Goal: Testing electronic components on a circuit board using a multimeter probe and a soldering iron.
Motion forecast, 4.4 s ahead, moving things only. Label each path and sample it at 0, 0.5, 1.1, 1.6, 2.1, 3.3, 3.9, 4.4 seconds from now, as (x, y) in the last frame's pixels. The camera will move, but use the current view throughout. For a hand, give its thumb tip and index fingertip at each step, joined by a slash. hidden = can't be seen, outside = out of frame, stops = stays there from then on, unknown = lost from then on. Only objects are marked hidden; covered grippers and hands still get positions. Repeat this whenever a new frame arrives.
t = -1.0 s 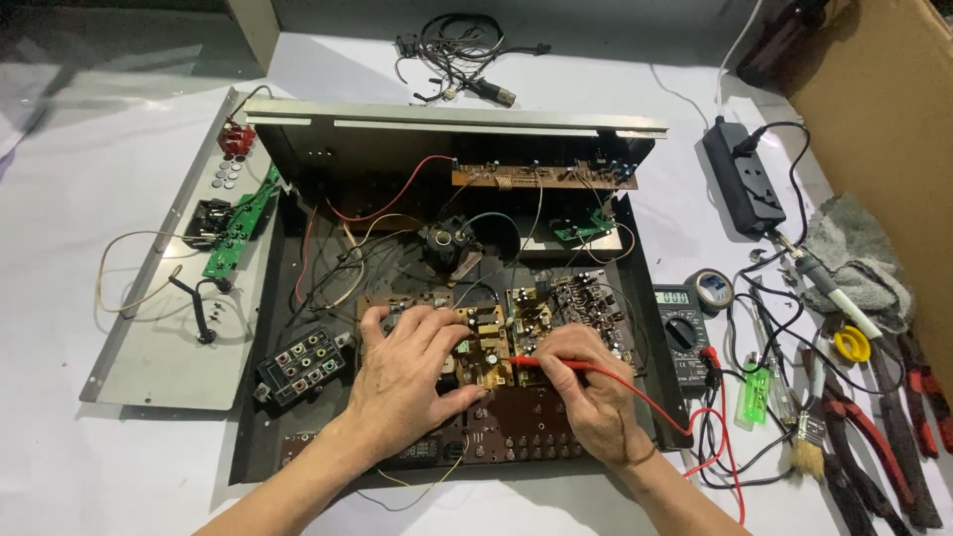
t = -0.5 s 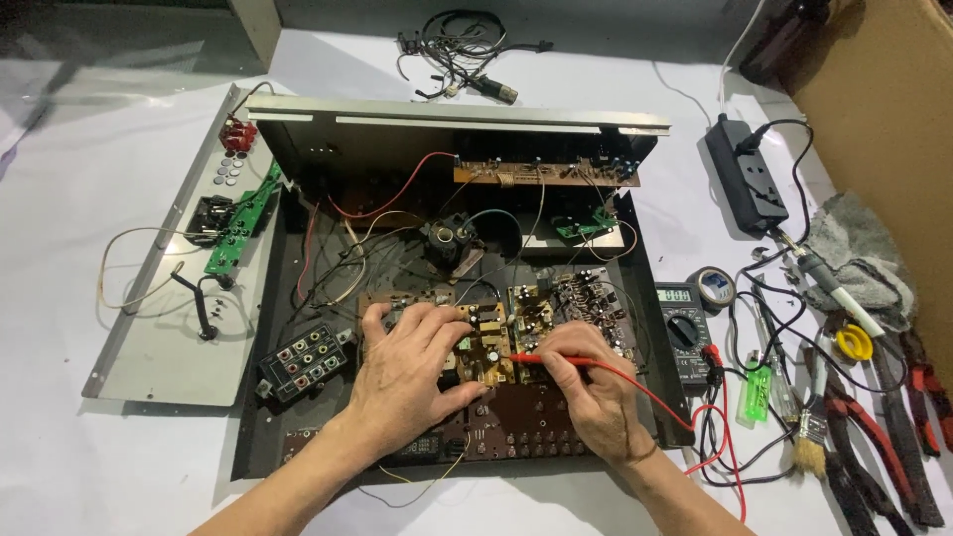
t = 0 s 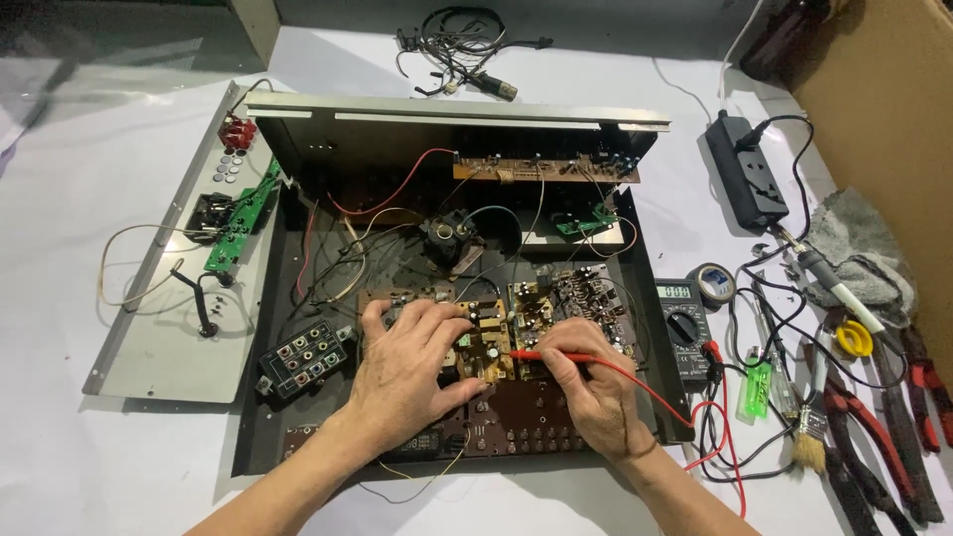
red multimeter probe: (555, 356) (556, 354) (555, 353) (552, 357) (539, 373) stops
right hand: (547, 353)/(537, 356) (550, 349)/(541, 351) (548, 351)/(538, 354) (548, 356)/(538, 356) (529, 372)/(522, 372) stops

